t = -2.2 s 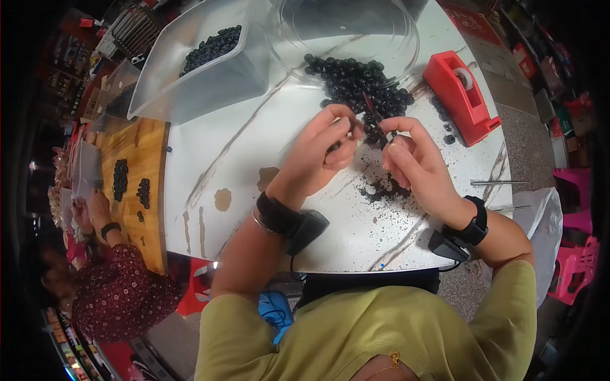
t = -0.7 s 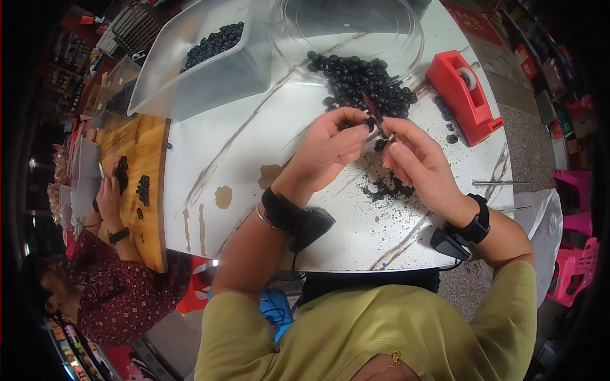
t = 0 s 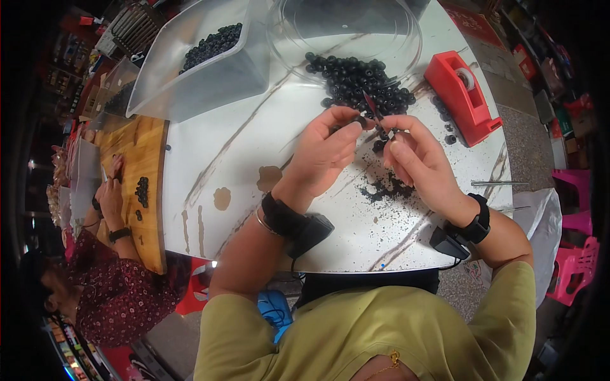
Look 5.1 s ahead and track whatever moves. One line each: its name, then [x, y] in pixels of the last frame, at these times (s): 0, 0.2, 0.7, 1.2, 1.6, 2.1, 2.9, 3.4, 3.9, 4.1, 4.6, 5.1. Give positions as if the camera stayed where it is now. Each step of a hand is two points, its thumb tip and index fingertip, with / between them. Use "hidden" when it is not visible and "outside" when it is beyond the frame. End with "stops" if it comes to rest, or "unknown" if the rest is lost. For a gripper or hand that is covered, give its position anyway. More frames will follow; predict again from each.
small paring knife: [378, 120] [376, 125] [372, 141] [372, 142] [370, 146] [371, 143] [386, 109] [385, 113] [377, 119] [380, 115] [379, 114] [374, 122]
small black bead: [362, 122] [366, 129] [374, 131] [375, 134] [372, 134] [372, 135] hidden hidden hidden hidden hidden hidden
small black bead: hidden hidden hidden hidden hidden hidden hidden [373, 140] [353, 129] [352, 130] [347, 117] [359, 127]
handful of black beads: [335, 130] [342, 134] [341, 137] [340, 139] [338, 138] [338, 139] [344, 149] [347, 155] [339, 144] [341, 142] [333, 139] [343, 147]
left hand: [355, 128]/[357, 114] [360, 135]/[360, 121] [365, 139]/[362, 128] [367, 142]/[360, 132] [364, 141]/[365, 130] [363, 143]/[362, 131] [379, 146]/[372, 134] [363, 124]/[373, 124] [345, 117]/[360, 118] [345, 119]/[362, 119] [338, 111]/[355, 109] [347, 116]/[366, 118]
right hand: [396, 143]/[382, 123] [392, 148]/[380, 125] [386, 165]/[379, 134] [386, 166]/[380, 137] [384, 171]/[378, 138] [385, 166]/[379, 139] [403, 136]/[392, 122] [400, 137]/[389, 123] [391, 143]/[382, 131] [395, 138]/[384, 129] [395, 138]/[384, 130] [391, 145]/[380, 134]

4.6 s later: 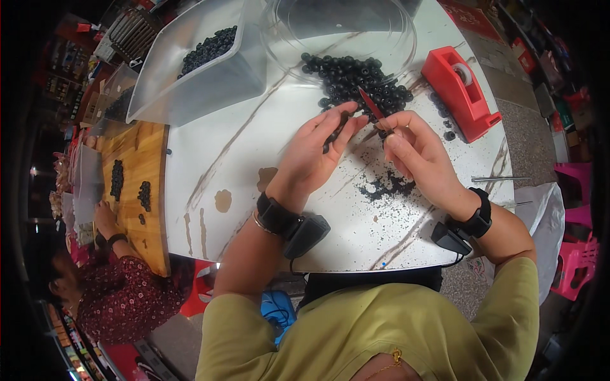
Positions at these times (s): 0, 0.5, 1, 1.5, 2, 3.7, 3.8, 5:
small paring knife: [376, 112] [371, 121] [370, 127] [371, 138] [370, 142] [417, 93] [419, 94] [375, 118]
small black bead: [345, 116] [357, 126] [362, 132] [373, 133] [371, 135] hidden hidden hidden
left hand: [335, 111]/[352, 108] [345, 116]/[363, 117] [355, 130]/[355, 123] [363, 141]/[358, 133] [365, 143]/[361, 133] [385, 147]/[395, 135] [386, 148]/[396, 137] [362, 139]/[362, 120]
right hand: [392, 137]/[382, 128] [389, 143]/[378, 132] [387, 150]/[375, 132] [386, 161]/[379, 134] [386, 164]/[378, 140] [424, 116]/[413, 103] [424, 117]/[413, 103] [397, 140]/[382, 125]

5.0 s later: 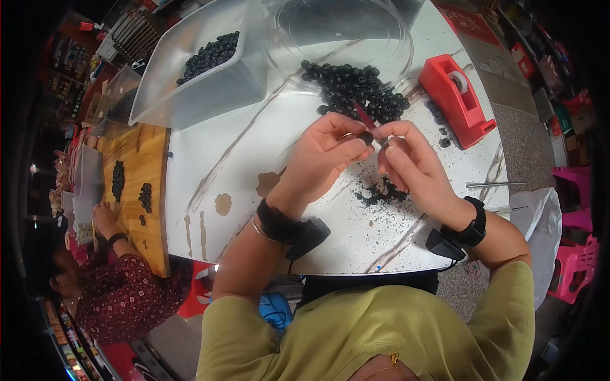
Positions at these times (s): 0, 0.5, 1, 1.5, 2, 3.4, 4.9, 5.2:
small paring knife: [371, 126] [365, 146] [363, 148] [365, 150] [367, 145] [368, 130] [364, 151] [363, 153]
small black bead: hidden hidden hidden hidden hidden [355, 138] [368, 143] [367, 146]
left hand: [358, 146]/[359, 128] [360, 147]/[360, 134] [359, 148]/[361, 135] [358, 155]/[360, 139] [359, 152]/[361, 134] [349, 140]/[352, 128] [359, 155]/[361, 134] [361, 156]/[367, 138]
right hand: [392, 147]/[378, 133] [382, 167]/[375, 141] [380, 171]/[375, 145] [380, 173]/[375, 148] [381, 169]/[375, 147] [384, 153]/[375, 144] [378, 174]/[377, 147] [380, 174]/[376, 153]

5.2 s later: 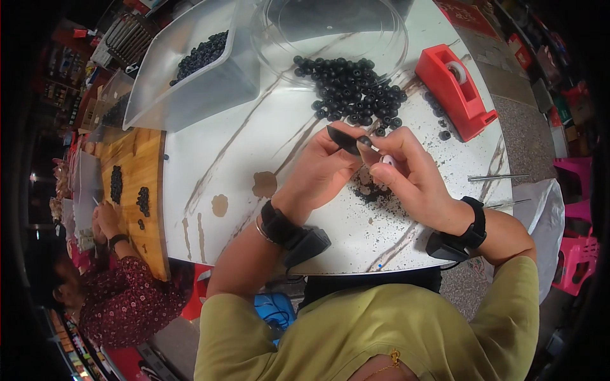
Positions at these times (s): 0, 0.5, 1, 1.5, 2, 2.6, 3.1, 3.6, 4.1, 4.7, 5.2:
small paring knife: [360, 149] [359, 151] [387, 95] [391, 104] [383, 107] [368, 119] [363, 138] [362, 139] [363, 138] [373, 109] [378, 104]
small black bead: [364, 141] [361, 140] [346, 135] hidden hidden hidden hidden hidden hidden hidden hidden
small black bead: hidden hidden hidden hidden [366, 123] [355, 129] [364, 129] [367, 132] [365, 133] [354, 120] hidden
left hand: [358, 151]/[363, 132] [355, 154]/[359, 131] [343, 117]/[349, 117] [383, 132]/[380, 127] [366, 123]/[372, 126] [350, 129]/[355, 116] [352, 137]/[358, 122] [356, 142]/[361, 123] [356, 141]/[360, 126] [344, 117]/[354, 113] [362, 118]/[354, 119]
right hand: [378, 170]/[374, 148] [375, 173]/[372, 149] [401, 125]/[395, 107] [401, 126]/[394, 109] [397, 132]/[389, 114] [387, 145]/[375, 127] [379, 159]/[374, 129] [380, 161]/[375, 137] [380, 164]/[372, 139] [389, 143]/[382, 123] [395, 130]/[385, 118]

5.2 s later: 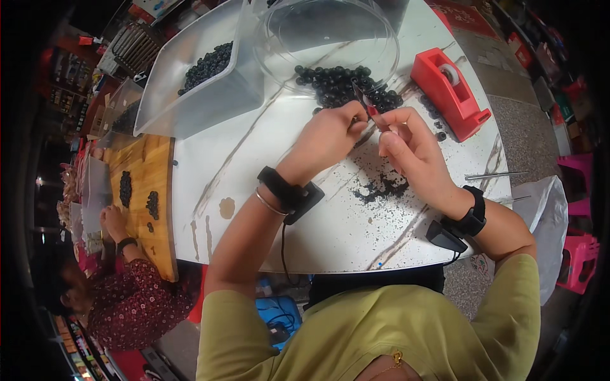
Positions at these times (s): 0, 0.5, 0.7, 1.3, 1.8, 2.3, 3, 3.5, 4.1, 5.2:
small paring knife: [372, 110] [371, 110] [371, 112] [361, 127] [356, 143] [356, 149] [354, 152] [367, 121] [378, 105] [361, 133]
small black bead: hidden hidden hidden [347, 133] [358, 136] [359, 142] [356, 142] [317, 116] hidden hidden
handful of black beads: hidden hidden hidden [325, 135] [328, 141] [327, 146] [325, 146] [285, 122] hidden hidden
left hand: [360, 123]/[353, 125] [349, 137]/[347, 128] [349, 139]/[347, 130] [345, 142]/[343, 128] [349, 146]/[351, 131] [352, 149]/[354, 136] [350, 150]/[348, 139] [310, 118]/[305, 110] [289, 65]/[288, 55] [354, 138]/[357, 123]
right hand: [389, 133]/[380, 122] [387, 134]/[378, 123] [387, 134]/[378, 124] [380, 146]/[369, 134] [374, 164]/[368, 137] [373, 166]/[370, 148] [371, 172]/[365, 147] [381, 146]/[374, 132] [392, 134]/[383, 123] [377, 153]/[369, 128]

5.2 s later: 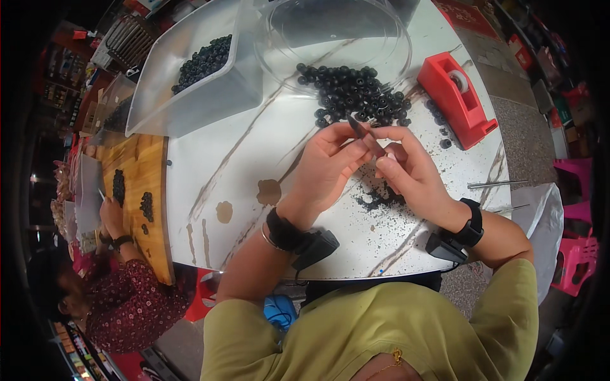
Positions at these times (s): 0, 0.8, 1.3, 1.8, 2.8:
small paring knife: [368, 139] [369, 145] [367, 150] [371, 134] [398, 96]
left hand: [360, 144]/[363, 128] [362, 149]/[363, 137] [361, 151]/[362, 134] [360, 147]/[362, 137] [375, 134]/[372, 124]
right hand: [384, 161]/[375, 134] [382, 172]/[377, 144] [383, 173]/[378, 148] [387, 166]/[379, 145] [412, 124]/[402, 111]

